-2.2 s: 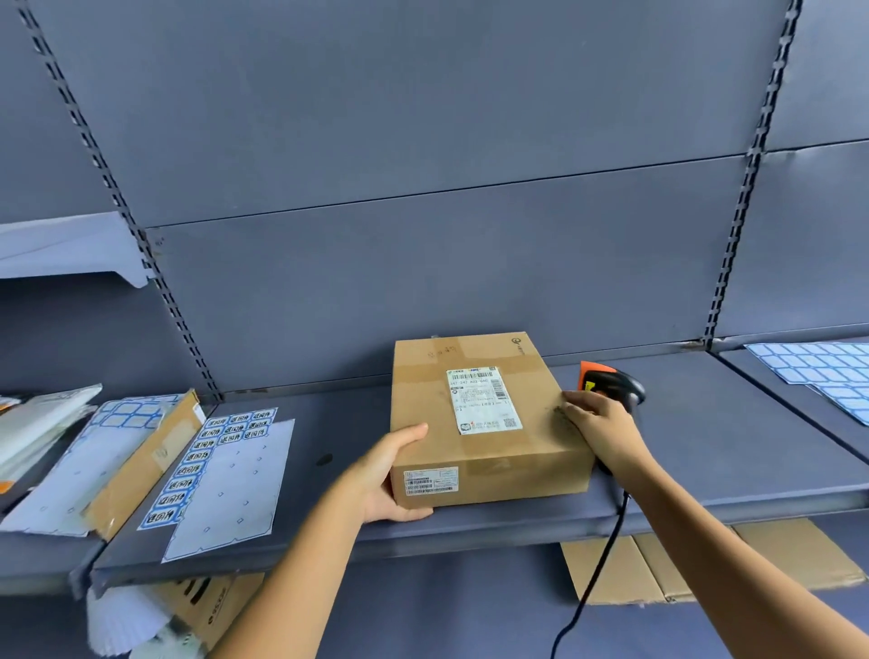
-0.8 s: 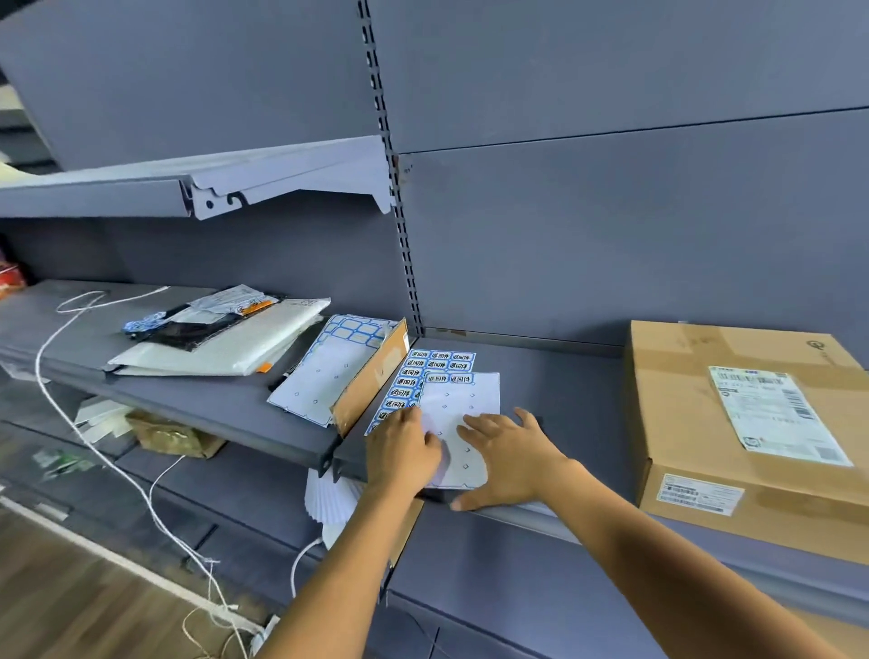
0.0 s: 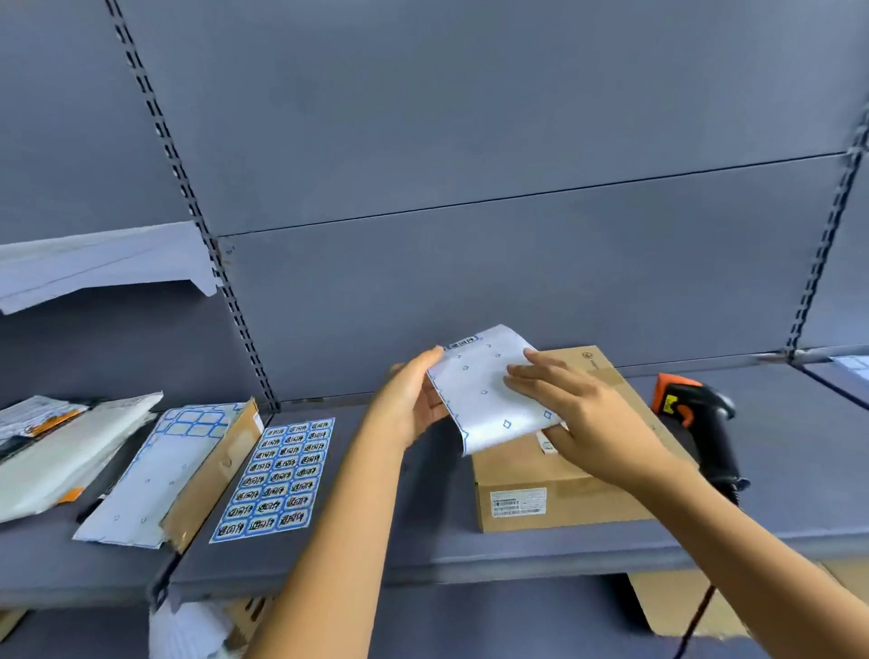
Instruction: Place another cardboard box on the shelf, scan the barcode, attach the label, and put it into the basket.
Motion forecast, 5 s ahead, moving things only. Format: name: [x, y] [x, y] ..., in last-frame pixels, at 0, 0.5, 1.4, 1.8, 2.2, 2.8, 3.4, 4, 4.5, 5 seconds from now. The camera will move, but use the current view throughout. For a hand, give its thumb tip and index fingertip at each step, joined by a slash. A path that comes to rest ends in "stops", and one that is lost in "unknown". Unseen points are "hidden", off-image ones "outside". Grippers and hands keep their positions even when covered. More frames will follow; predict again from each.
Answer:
white label backing sheet: [494, 387] [598, 434] [600, 474] [603, 477] [605, 477] [604, 482] [575, 478] [384, 508] [382, 515] [382, 515]
blue-bordered sticker label: [463, 342] [557, 339] [571, 371] [579, 374] [581, 378] [583, 384] [572, 378] [586, 385] [579, 391] [609, 387]
blue-bordered sticker label: [411, 417] [523, 341] [538, 376] [551, 377] [552, 382] [543, 386] [509, 396] [349, 429] [358, 452] [358, 452]
left hand: [443, 350]/[459, 355] [531, 382]/[544, 373] [562, 377]/[573, 376] [573, 380]/[576, 385] [576, 387]/[573, 399] [560, 391]/[568, 397] [528, 405]/[535, 406] [367, 438]/[357, 442] [417, 401]/[413, 393] [615, 380]/[609, 395]
right hand: [555, 415]/[506, 380] [649, 335]/[626, 311] [578, 388]/[580, 371] [580, 385]/[588, 383] [575, 394]/[586, 394] [591, 380]/[589, 397] [590, 373]/[595, 395] [600, 378]/[604, 390] [591, 383]/[592, 397] [630, 383]/[628, 391]

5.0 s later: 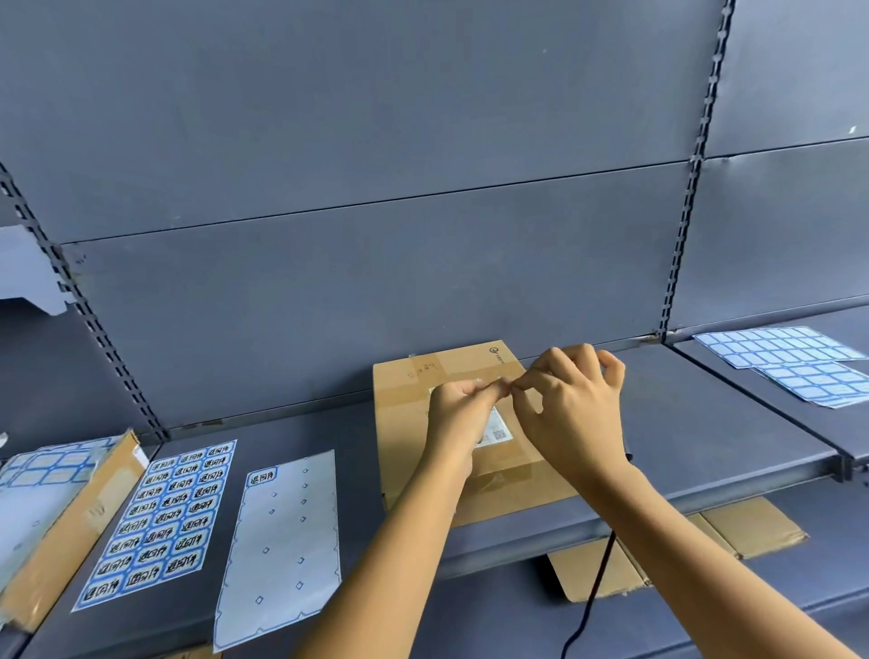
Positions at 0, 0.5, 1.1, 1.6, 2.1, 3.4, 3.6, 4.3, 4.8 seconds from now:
brown cardboard box: [468, 432] [468, 432] [468, 432] [468, 432] [468, 432] [450, 432] [475, 415] outside hidden
blue-bordered sticker label: [509, 382] [525, 377] [532, 392] [545, 408] [548, 409] [525, 407] [563, 397] hidden hidden
left hand: [510, 376]/[506, 391] [509, 377]/[512, 383] [516, 389]/[518, 395] [531, 420]/[538, 403] [546, 423]/[542, 417] [365, 443]/[366, 447] [332, 428]/[344, 434] outside unknown
right hand: [523, 378]/[522, 385] [541, 362]/[545, 388] [545, 381]/[545, 394] [561, 399]/[570, 413] [562, 407]/[577, 414] [509, 433]/[532, 433] [554, 433]/[568, 429] unknown

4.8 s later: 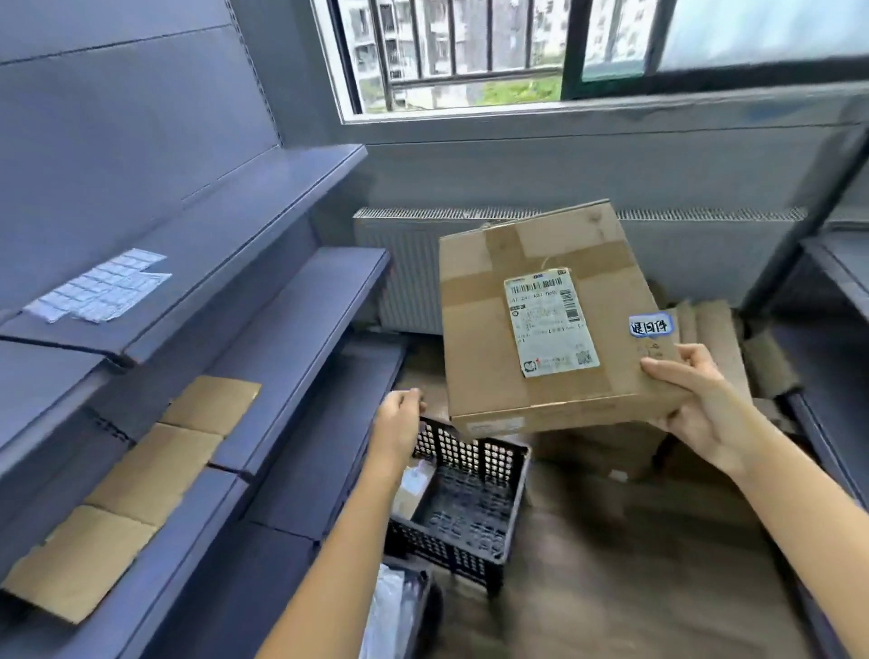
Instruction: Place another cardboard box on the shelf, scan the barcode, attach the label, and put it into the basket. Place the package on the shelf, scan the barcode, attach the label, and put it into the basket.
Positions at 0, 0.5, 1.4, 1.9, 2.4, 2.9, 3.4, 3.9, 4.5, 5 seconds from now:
brown cardboard box: [554, 323] [490, 257] [409, 305] [425, 413] [453, 470] [458, 492] [459, 499] [446, 501] stops
blue-bordered sticker label: [650, 325] [558, 253] [438, 276] [450, 388] [469, 448] [477, 466] [485, 482] [483, 489] hidden hidden
left hand: [412, 390]/[426, 401] [405, 328]/[417, 336] [410, 344]/[399, 364] [440, 459]/[436, 469] [469, 510]/[469, 513] [471, 532]/[471, 536] [478, 531]/[458, 526] [473, 518]/[456, 525] [394, 552]/[366, 573] outside
right hand: [641, 360]/[658, 349] [553, 273]/[562, 264] [449, 294]/[448, 288] [456, 385]/[460, 376] [471, 452]/[474, 444] [473, 483]/[473, 477] [495, 516]/[479, 513] [493, 519]/[474, 518] [406, 527]/[382, 519] [335, 653]/[339, 625]

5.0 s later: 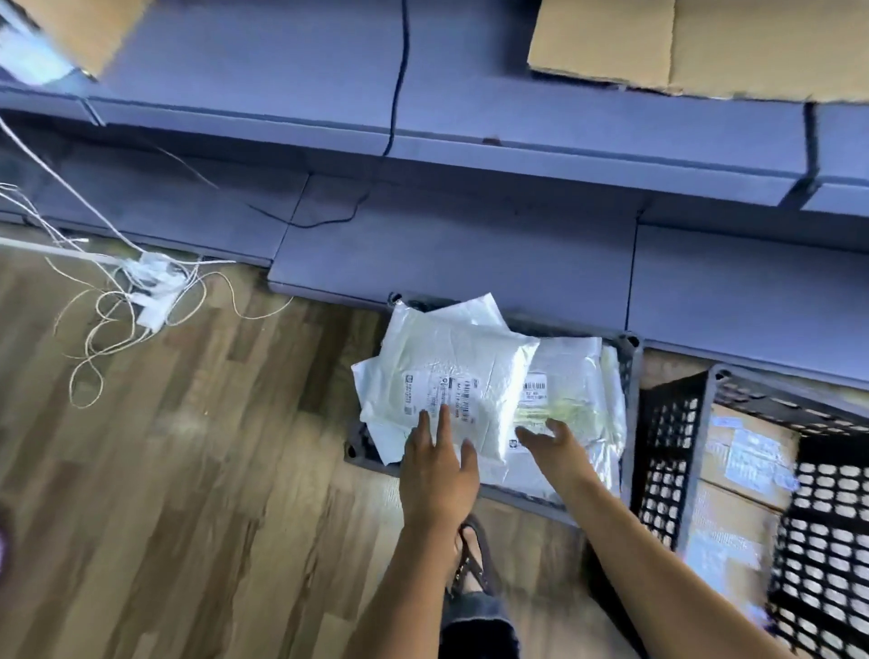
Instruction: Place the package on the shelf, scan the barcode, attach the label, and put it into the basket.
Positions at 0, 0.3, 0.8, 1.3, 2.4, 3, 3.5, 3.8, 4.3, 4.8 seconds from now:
white padded mailer package: [451, 380] [451, 380] [474, 385] [471, 163] hidden hidden outside outside hidden hidden
left hand: [467, 436]/[442, 397] [433, 421]/[421, 400] [416, 394]/[402, 369] [190, 34]/[212, 47] unknown
right hand: [517, 427]/[547, 416] [471, 412]/[521, 415] [499, 390]/[537, 382] outside unknown

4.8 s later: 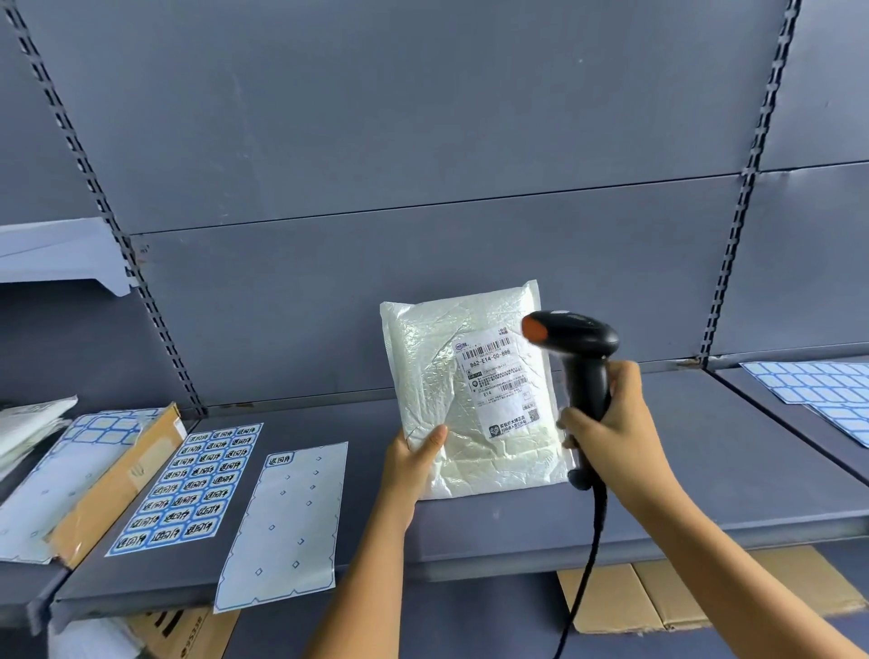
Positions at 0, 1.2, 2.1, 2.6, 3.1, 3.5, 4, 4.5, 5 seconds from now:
white label backing sheet: [285, 523] [285, 523] [285, 523] [285, 523] [285, 523] [285, 523] [292, 520] [296, 518] [305, 538]
blue-bordered sticker label: [280, 459] [280, 459] [280, 459] [280, 459] [280, 459] [280, 459] [290, 450] [301, 441] [315, 448]
white padded mailer package: [471, 393] [476, 391] [493, 453] stops
black and orange barcode scanner: [581, 372] [611, 408] stops
left hand: [445, 424]/[441, 419] [443, 423]/[438, 418] [343, 463]/[348, 459] [281, 471]/[285, 463] [276, 475]/[272, 451] [292, 471]/[269, 439] [293, 470]/[278, 439] [298, 461]/[291, 429] [311, 468]/[315, 441]
right hand: [565, 410]/[584, 381] [525, 411]/[539, 377] [523, 457]/[539, 462] [470, 419]/[484, 389] [292, 508]/[304, 466] [301, 506]/[310, 466] [299, 501]/[313, 462] [329, 463]/[317, 440] [330, 452]/[328, 446]

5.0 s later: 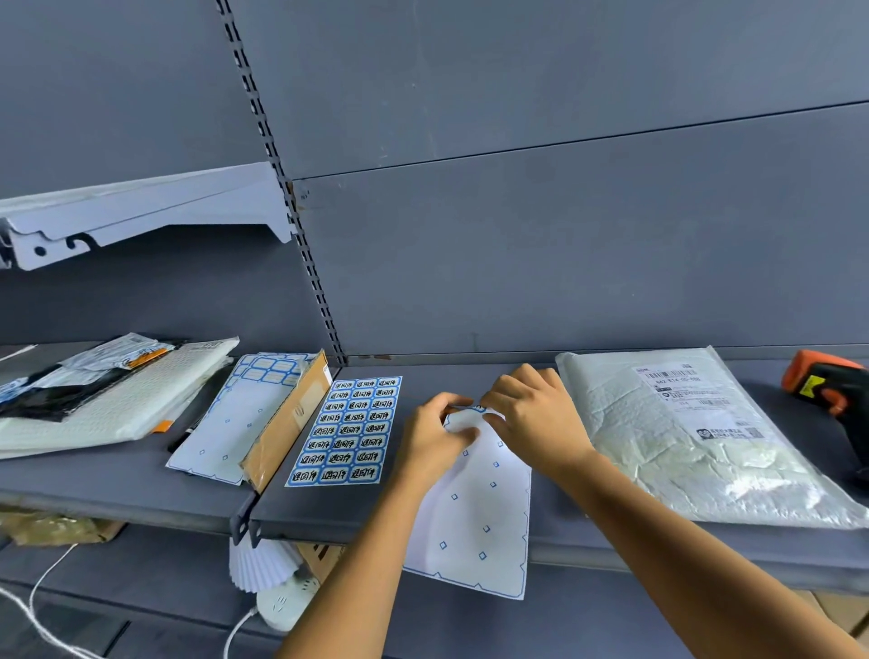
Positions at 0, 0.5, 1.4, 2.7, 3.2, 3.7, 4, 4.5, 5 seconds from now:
white label backing sheet: [474, 500] [480, 513] [484, 514] [447, 435] [424, 429] stops
blue-bordered sticker label: [470, 408] [479, 418] [480, 410] [536, 422] [575, 388] [797, 394] [780, 392] [727, 370] [715, 373]
left hand: [469, 428]/[473, 401] [484, 436]/[483, 406] [483, 443]/[468, 388] [463, 395]/[456, 376] [515, 397]/[502, 370] [715, 415]/[711, 390] [726, 441]/[717, 411] [691, 383]/[690, 353] [697, 381]/[713, 351]
right hand: [490, 414]/[487, 408] [495, 418]/[498, 416] [504, 407]/[501, 414] [552, 419]/[554, 426] [595, 389]/[595, 400] [827, 405]/[815, 402] [814, 400]/[797, 396] [747, 377]/[738, 373] [731, 375]/[722, 371]

